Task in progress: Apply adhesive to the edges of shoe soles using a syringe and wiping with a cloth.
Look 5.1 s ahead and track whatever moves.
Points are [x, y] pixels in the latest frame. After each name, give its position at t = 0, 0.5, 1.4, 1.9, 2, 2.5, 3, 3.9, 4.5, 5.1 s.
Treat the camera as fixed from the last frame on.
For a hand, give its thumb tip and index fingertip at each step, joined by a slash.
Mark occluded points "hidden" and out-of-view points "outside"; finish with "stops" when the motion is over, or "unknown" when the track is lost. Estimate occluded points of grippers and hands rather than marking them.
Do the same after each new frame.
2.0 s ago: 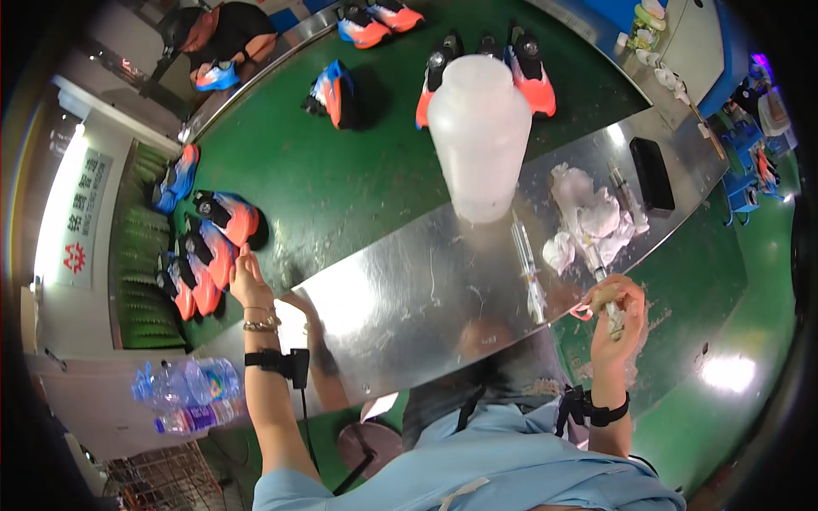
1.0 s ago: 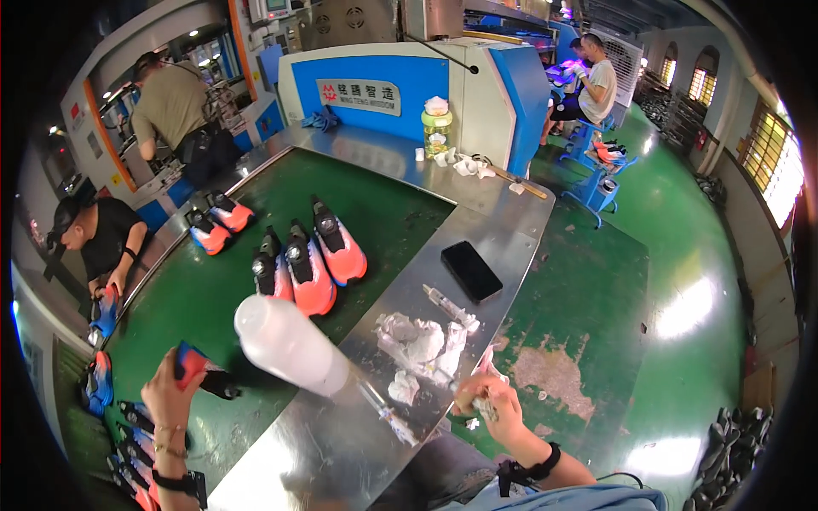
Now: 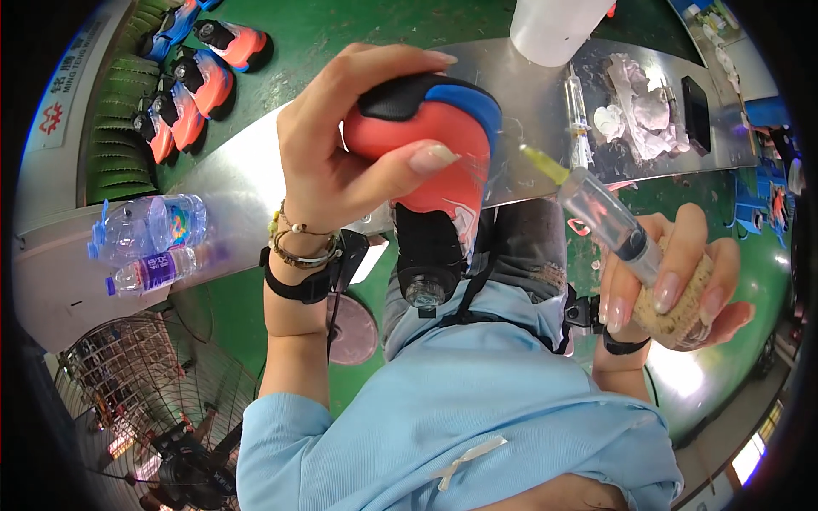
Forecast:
adhesive syringe with sponge pad: [613, 227] [582, 175] [502, 167] [527, 205] [527, 208] [517, 186] [501, 182] [582, 235] [601, 228] [593, 204]
coral and blue sneaker: [432, 172] [427, 142] [385, 134] [375, 147] [372, 146] [365, 151] [384, 194] [448, 187] [463, 164] [466, 124]
left hand: [452, 153]/[424, 61] [425, 136]/[391, 24] [315, 28]/[329, 8] [301, 30]/[321, 20] [293, 36]/[311, 32] [271, 113]/[291, 115] [320, 264]/[333, 262] [492, 244]/[508, 206] [525, 191]/[529, 150] [528, 139]/[530, 125]
right hand: [754, 319]/[708, 304] [748, 254]/[690, 266] [605, 183]/[547, 197] [614, 198]/[569, 209] [611, 200]/[568, 213] [578, 178]/[529, 180] [571, 171]/[518, 173] [693, 262]/[637, 267] [668, 303]/[631, 266] [640, 295]/[602, 247]

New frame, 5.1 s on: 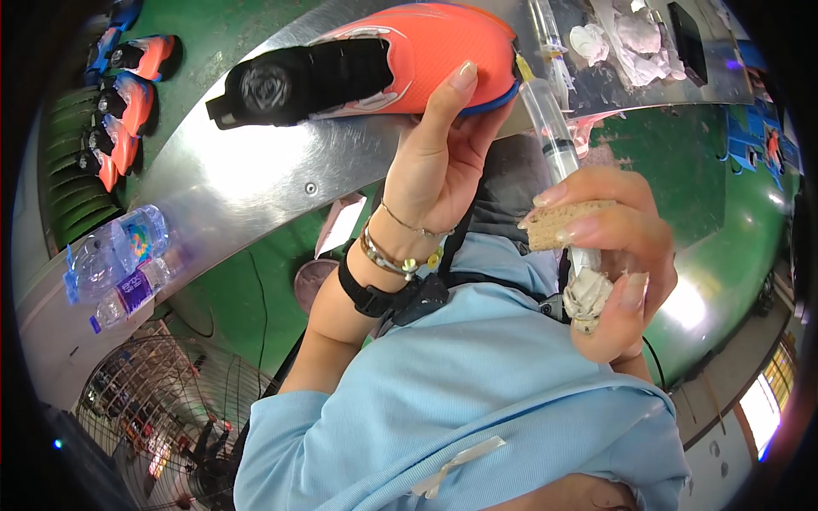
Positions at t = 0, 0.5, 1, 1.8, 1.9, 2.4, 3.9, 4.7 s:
adhesive syringe with sponge pad: [560, 160] [547, 181] [550, 184] [670, 91] [662, 69] [668, 92] [581, 134] [438, 133]
coral and blue sneaker: [377, 70] [374, 66] [368, 59] [162, 45] stops
coral and blue sneaker: hidden hidden hidden outside outside outside [323, 126] [287, 104]
left hand: [462, 73]/[469, 55] [451, 62]/[476, 64] [443, 53]/[468, 57] outside outside outside [346, 133]/outside [181, 27]/outside
right hand: [634, 302]/[577, 223] [596, 313]/[551, 265] [597, 327]/[549, 274] [686, 133]/[669, 107] [673, 109]/[659, 95] [667, 119]/[663, 105] unknown

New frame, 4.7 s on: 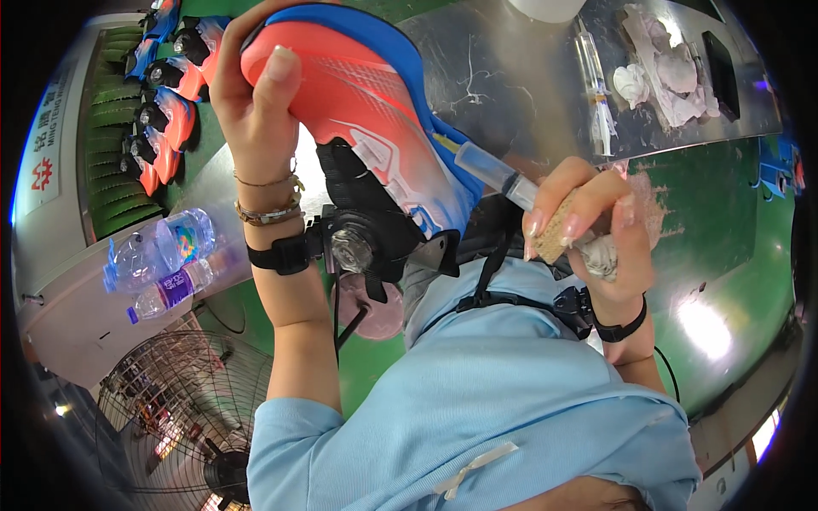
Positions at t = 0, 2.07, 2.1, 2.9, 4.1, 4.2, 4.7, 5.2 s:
adhesive syringe with sponge pad: [511, 185] [531, 236] [540, 239] [632, 222] [690, 175] [680, 149] [677, 139] [684, 155]
coral and blue sneaker: [364, 134] [420, 210] [421, 207] [447, 134] [246, 29] [233, 29] stops
coral and blue sneaker: outside outside outside outside outside outside hidden [428, 34]
left hand: [266, 48]/[286, 5] [436, 283]/[459, 227] [442, 280]/[467, 224] [534, 136]/[542, 99] [240, 62]/[253, 69] [264, 41]/[271, 39] outside [326, 136]/[346, 131]
right hand: [637, 199]/[568, 232] [644, 217]/[568, 251] [656, 224]/[577, 256] [728, 307]/[667, 294] [702, 241]/[677, 211] [693, 205]/[672, 185] [688, 164]/[668, 154] [698, 153]/[682, 141]

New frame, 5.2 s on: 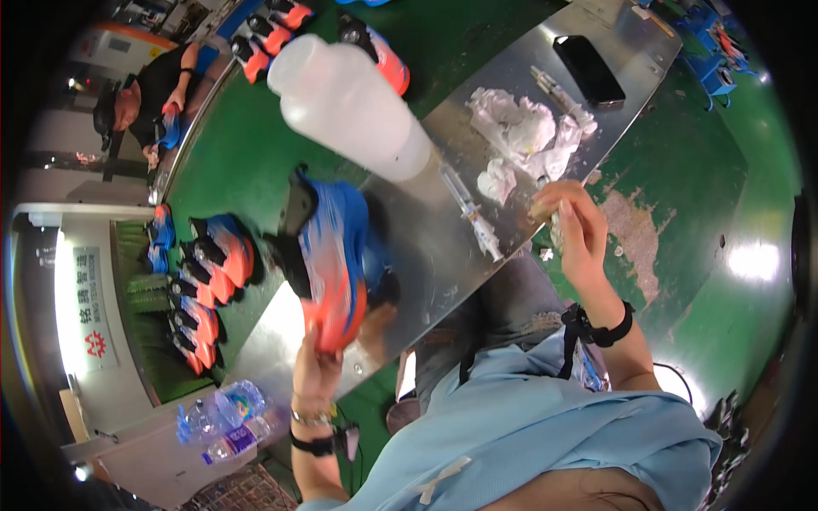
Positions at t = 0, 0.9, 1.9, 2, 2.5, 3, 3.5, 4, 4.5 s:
adhesive syringe with sponge pad: [552, 215] [442, 339] [399, 304] [401, 302] [415, 313] [440, 315] [415, 298] [413, 319] [440, 346]
coral and blue sneaker: [325, 259] [245, 435] [276, 340] [289, 333] [316, 314] [335, 302] [337, 304] [375, 335] [372, 344]
left hand: [309, 327]/[323, 316] [346, 333]/[293, 295] [288, 310]/[259, 244] [283, 308]/[256, 242] [264, 274]/[251, 231] [244, 257]/[249, 238] [268, 325]/[277, 320] [394, 392]/[395, 376] [416, 376]/[433, 333]
right hand: [564, 202]/[546, 202] [609, 386]/[515, 400] [493, 288]/[457, 337] [493, 280]/[449, 332] [478, 282]/[451, 320] [489, 285]/[466, 325] [452, 273]/[427, 304] [449, 276]/[422, 316] [504, 305]/[464, 343]

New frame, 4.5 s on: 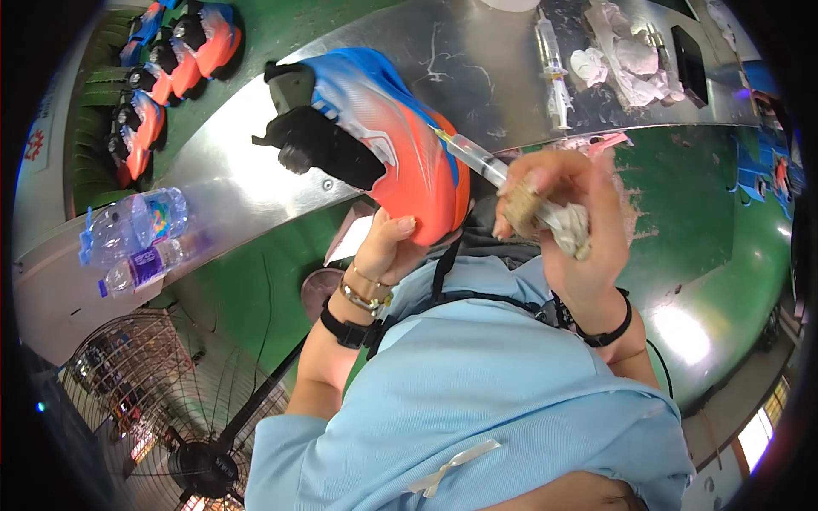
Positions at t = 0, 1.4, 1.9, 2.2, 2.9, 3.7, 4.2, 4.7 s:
adhesive syringe with sponge pad: [498, 174] [543, 113] [650, 129] [665, 141] [682, 225] [674, 148] [652, 126] [658, 113]
coral and blue sneaker: [381, 143] [396, 37] [257, 21] [230, 25] stops
coral and blue sneaker: hidden hidden hidden hidden hidden outside outside [364, 2]
left hand: [409, 220]/[438, 181] [467, 32]/[484, 43] [259, 30]/[280, 31] [310, 153]/[318, 158] [510, 221]/[486, 218] [483, 240]/[466, 242] outside outside
right hand: [613, 158]/[538, 182] [640, 195]/[564, 173] [704, 208]/[662, 173] [704, 178]/[678, 148] [708, 271]/[695, 232] [700, 174]/[684, 150] [668, 142]/[651, 131] [682, 142]/[660, 122]

